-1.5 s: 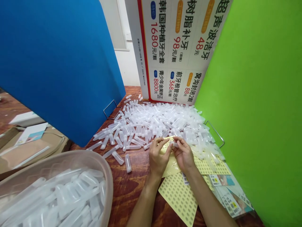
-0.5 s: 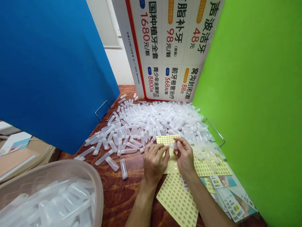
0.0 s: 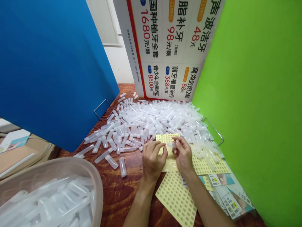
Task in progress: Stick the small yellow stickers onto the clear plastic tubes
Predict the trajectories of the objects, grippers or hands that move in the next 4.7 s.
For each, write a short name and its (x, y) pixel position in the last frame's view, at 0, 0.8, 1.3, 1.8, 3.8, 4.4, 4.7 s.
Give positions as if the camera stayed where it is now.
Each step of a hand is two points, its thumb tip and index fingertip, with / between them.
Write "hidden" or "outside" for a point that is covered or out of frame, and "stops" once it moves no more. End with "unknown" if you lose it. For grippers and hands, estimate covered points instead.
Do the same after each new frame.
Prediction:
clear plastic tube: (123, 167) (123, 167) (123, 167) (123, 167) (155, 139) (181, 141) (181, 141)
yellow sticker sheet: (169, 154) (169, 154) (169, 154) (169, 154) (177, 159) (171, 160) (173, 160)
yellow sticker sheet: (176, 198) (176, 198) (176, 198) (176, 198) (176, 198) (159, 198) (163, 197)
left hand: (163, 146)/(166, 146) (164, 146)/(167, 146) (165, 146)/(168, 146) (167, 147)/(169, 145) (158, 148)/(163, 149) (175, 159)/(174, 149) (176, 156)/(174, 151)
right hand: (175, 140)/(173, 139) (175, 140)/(174, 139) (175, 140)/(174, 139) (176, 139)/(174, 139) (149, 145)/(149, 136) (182, 137)/(184, 133) (183, 136)/(183, 132)

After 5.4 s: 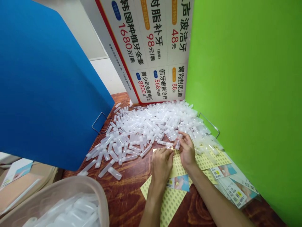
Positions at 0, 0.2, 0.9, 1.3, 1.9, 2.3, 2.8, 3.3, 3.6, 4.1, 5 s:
clear plastic tube: (179, 142) (180, 142) (179, 147) (178, 148) (174, 149) (175, 149) (174, 150) (179, 147) stops
yellow sticker sheet: (175, 162) (174, 160) (170, 154) (171, 155) (168, 157) (168, 157) (166, 158) (170, 154) (171, 153) (169, 155) (170, 157)
left hand: (172, 152)/(175, 153) (167, 150)/(171, 152) (164, 148)/(165, 142) (165, 148)/(167, 144) (161, 147)/(164, 148) (163, 149)/(164, 147) (161, 147)/(163, 148) (164, 149)/(164, 142) (164, 149)/(165, 141) (161, 148)/(164, 145) (164, 148)/(165, 146)
right hand: (179, 137)/(179, 133) (182, 137)/(181, 133) (168, 146)/(169, 149) (167, 146)/(169, 149) (165, 146)/(168, 152) (165, 146)/(169, 153) (163, 148)/(168, 154) (168, 146)/(167, 147) stops

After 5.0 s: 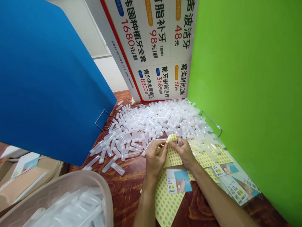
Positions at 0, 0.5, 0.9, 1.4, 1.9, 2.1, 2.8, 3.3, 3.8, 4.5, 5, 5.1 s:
clear plastic tube: (180, 143) (180, 142) (179, 143) (179, 143) (189, 134) (188, 132) (166, 142) stops
yellow sticker sheet: (172, 154) (172, 152) (170, 153) (168, 154) (171, 150) (172, 151) (167, 159) stops
right hand: (168, 142)/(169, 142) (168, 141)/(169, 143) (167, 142)/(169, 145) (168, 140)/(169, 141) (187, 130)/(183, 134) (183, 128)/(181, 130) (169, 143)/(170, 140) (169, 145)/(173, 142) stops

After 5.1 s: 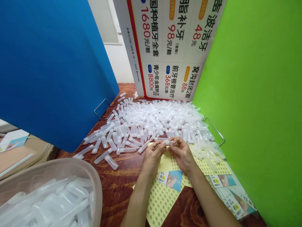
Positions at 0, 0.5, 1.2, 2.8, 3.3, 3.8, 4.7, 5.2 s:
clear plastic tube: (168, 143) (167, 143) (168, 142) (87, 189) hidden hidden hidden hidden
clear plastic tube: (143, 147) (143, 147) (143, 147) hidden (143, 146) (160, 138) (181, 143) (185, 144)
yellow sticker sheet: (167, 160) (167, 160) (167, 160) (167, 160) (167, 160) (167, 161) (170, 156) (170, 153)
right hand: (171, 146)/(174, 145) (171, 145)/(175, 145) (170, 146)/(175, 144) (100, 176)/(102, 170) (146, 155)/(143, 153) (154, 136)/(155, 134) (180, 139)/(179, 137) (178, 139)/(181, 138)

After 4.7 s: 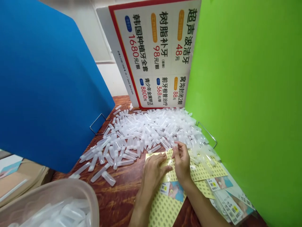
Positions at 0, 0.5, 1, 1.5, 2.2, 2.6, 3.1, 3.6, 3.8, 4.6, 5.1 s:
clear plastic tube: (176, 150) (181, 151) (179, 154) (178, 154) (175, 155) stops
yellow sticker sheet: (168, 165) (166, 161) (167, 160) (167, 157) (165, 158) stops
left hand: (171, 167)/(168, 158) (162, 155)/(164, 153) (162, 154)/(163, 151) (163, 156)/(163, 151) (161, 155)/(163, 154) (161, 154)/(163, 154) (162, 153)/(161, 155) (162, 153)/(160, 154) (161, 152)/(160, 154) (161, 155)/(164, 153) (162, 154)/(163, 153)
right hand: (175, 146)/(174, 144) (173, 146)/(176, 144) (167, 151)/(165, 150) stops

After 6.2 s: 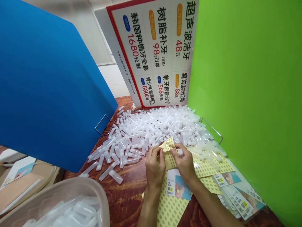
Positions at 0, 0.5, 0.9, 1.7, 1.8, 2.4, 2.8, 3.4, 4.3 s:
clear plastic tube: (180, 153) (174, 152) (174, 152) (173, 152) stops
left hand: (162, 151)/(164, 150) (164, 151)/(166, 150) (169, 154)/(171, 152) stops
right hand: (171, 148)/(171, 146) (172, 152)/(170, 155) (173, 153)/(170, 155) (173, 154)/(167, 154) stops

